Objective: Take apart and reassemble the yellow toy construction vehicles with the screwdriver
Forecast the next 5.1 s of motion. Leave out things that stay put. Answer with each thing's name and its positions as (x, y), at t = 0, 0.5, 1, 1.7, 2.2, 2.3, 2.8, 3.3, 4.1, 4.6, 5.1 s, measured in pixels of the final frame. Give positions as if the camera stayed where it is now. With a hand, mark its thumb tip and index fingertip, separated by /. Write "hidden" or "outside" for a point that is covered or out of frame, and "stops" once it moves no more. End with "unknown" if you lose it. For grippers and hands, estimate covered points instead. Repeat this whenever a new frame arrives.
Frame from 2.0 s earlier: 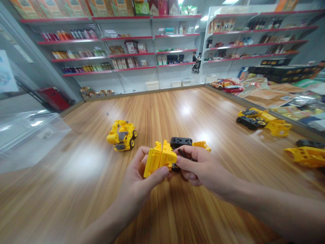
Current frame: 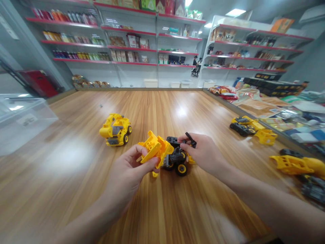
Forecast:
black toy screwdriver: (191, 140) (192, 143) (190, 155) (190, 159) (180, 170) (181, 170) (179, 167) (192, 152) (204, 167) (198, 163) (202, 140)
yellow blocky toy body piece: (165, 150) (166, 153) (171, 160) (163, 167) (170, 186) (171, 186) (170, 183) stops
yellow flat toy deck plate: (151, 148) (153, 150) (158, 154) (155, 151) (142, 144) (144, 144) (153, 149) (159, 151) (206, 189) (199, 184) (196, 181)
yellow toy boom arm: (155, 174) (155, 174) (155, 174) (155, 174) (155, 174) (155, 174) (155, 174) (156, 169) (157, 161) (160, 152) (160, 151)
yellow toy cab shell: (191, 160) (191, 160) (191, 160) (191, 160) (191, 160) (191, 160) (191, 160) (191, 160) (191, 160) (191, 160) (195, 153)
left hand: (159, 159)/(148, 161) (162, 160)/(150, 161) (164, 163)/(161, 167) (159, 157)/(155, 164) (148, 150)/(146, 155) (149, 151)/(147, 156) (156, 157)/(150, 163) (160, 159)/(161, 165) (174, 188)/(166, 150) (176, 199)/(169, 154) (174, 198)/(165, 153)
right hand: (182, 144)/(178, 141) (181, 144)/(174, 136) (174, 157)/(172, 153) (173, 163)/(175, 159) (177, 178)/(184, 179) (177, 177)/(183, 177) (175, 176)/(179, 172) (177, 151)/(172, 141) (206, 182)/(212, 180) (200, 181)/(202, 175) (196, 150)/(203, 153)

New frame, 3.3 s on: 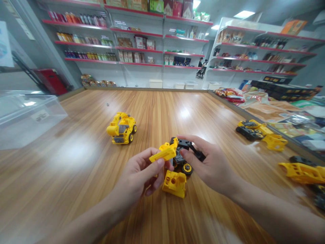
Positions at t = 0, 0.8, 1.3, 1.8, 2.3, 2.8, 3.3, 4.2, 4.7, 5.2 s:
black toy screwdriver: (198, 154) (210, 170) (203, 166) (208, 143) (205, 162) (205, 167) (205, 145) hidden hidden hidden
yellow blocky toy body piece: (175, 184) (175, 184) (175, 184) (175, 184) (175, 184) (172, 184) (172, 184) (173, 183) (179, 181) (188, 180)
yellow flat toy deck plate: (165, 152) (211, 193) (203, 187) (201, 184) (200, 184) (197, 180) (198, 180) (198, 181) (198, 179) (202, 178)
grey toy chassis with wheels: (181, 163) (181, 163) (181, 163) (181, 163) (181, 163) (181, 163) (181, 163) (180, 159) (186, 158) (195, 159)
yellow toy boom arm: (161, 169) (162, 161) (165, 152) (165, 151) (165, 151) (165, 150) (165, 149) (166, 149) (166, 151) (170, 150)
left hand: (166, 159)/(167, 166) (179, 190)/(171, 151) (180, 201)/(174, 155) (177, 200)/(170, 154) (174, 197)/(172, 154) (174, 194)/(172, 155) (174, 193)/(170, 154) (176, 191)/(170, 155) (182, 196)/(174, 150) (186, 185)/(181, 149)
right hand: (183, 153)/(178, 142) (211, 186)/(217, 184) (205, 184)/(207, 179) (201, 153)/(208, 156) (206, 176)/(209, 173) (208, 185)/(210, 178) (199, 153)/(193, 144) (201, 177)/(184, 146) (197, 170)/(188, 147) (198, 156)/(197, 149)

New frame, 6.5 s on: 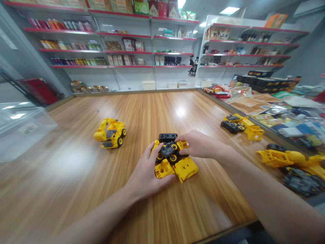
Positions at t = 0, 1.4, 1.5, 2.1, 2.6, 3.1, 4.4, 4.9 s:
yellow blocky toy body piece: (164, 169) (163, 170) (164, 171) (169, 167) (183, 143) (184, 137) (196, 135) (196, 135)
yellow flat toy deck plate: (186, 169) (186, 169) (186, 169) (189, 164) (199, 144) hidden hidden hidden
grey toy chassis with wheels: (168, 152) (168, 154) (169, 154) (170, 149) (182, 133) (182, 129) (193, 127) (197, 126)
black rectangular toy block: (168, 138) (168, 138) (168, 138) (167, 136) (176, 122) (182, 119) (196, 117) (196, 117)
yellow toy boom arm: (155, 145) (154, 146) (155, 147) (156, 145) (172, 130) (175, 132) (187, 128) (187, 128)
yellow toy cab shell: (182, 145) (185, 143) (184, 143) hidden hidden (212, 122) stops
left hand: (172, 175)/(165, 146) (172, 176)/(165, 145) (175, 180)/(165, 145) (181, 175)/(170, 142) (191, 151)/(182, 126) (179, 117)/(176, 112) (179, 111)/(178, 110) (168, 122)/(166, 119)
right hand: (181, 152)/(176, 143) (186, 136)/(188, 139) (186, 134)/(183, 136) (177, 137)/(178, 138) (189, 127)/(189, 130) (181, 144)/(192, 128) (198, 128)/(201, 125) unknown

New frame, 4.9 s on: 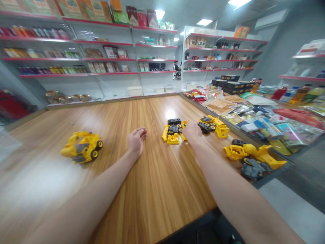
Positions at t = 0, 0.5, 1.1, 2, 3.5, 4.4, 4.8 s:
black toy screwdriver: hidden (134, 168) (146, 154) (141, 164) (142, 171) stops
yellow toy excavator truck: (83, 146) (83, 146) (114, 161) (114, 163) (116, 164) stops
left hand: (146, 128)/(145, 126) (92, 154)/(66, 139) (109, 162)/(112, 154) (120, 181)/(121, 158) (117, 180)/(120, 159) stops

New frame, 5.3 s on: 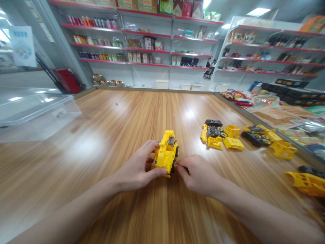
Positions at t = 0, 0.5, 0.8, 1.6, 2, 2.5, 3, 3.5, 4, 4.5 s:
right hand: (178, 168)/(182, 177) (179, 166)/(184, 176) (180, 167)/(183, 176) (180, 165)/(184, 175) (179, 165)/(183, 173) (180, 163)/(187, 176) (181, 167)/(180, 170) (181, 166)/(180, 172) (180, 164)/(183, 175) (177, 170)/(175, 158)

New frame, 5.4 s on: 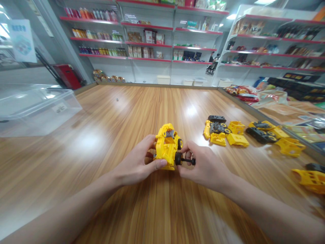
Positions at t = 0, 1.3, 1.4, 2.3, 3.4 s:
yellow toy excavator truck: (167, 147) (156, 148) (156, 148) (156, 149) (154, 151)
left hand: (167, 161)/(168, 145) (156, 142)/(159, 142) (156, 141)/(158, 142) (150, 139)/(159, 138) (145, 134)/(159, 143)
right hand: (181, 166)/(183, 156) (184, 169)/(182, 161) (185, 166)/(183, 161) (185, 160)/(179, 156) (184, 165)/(179, 167)

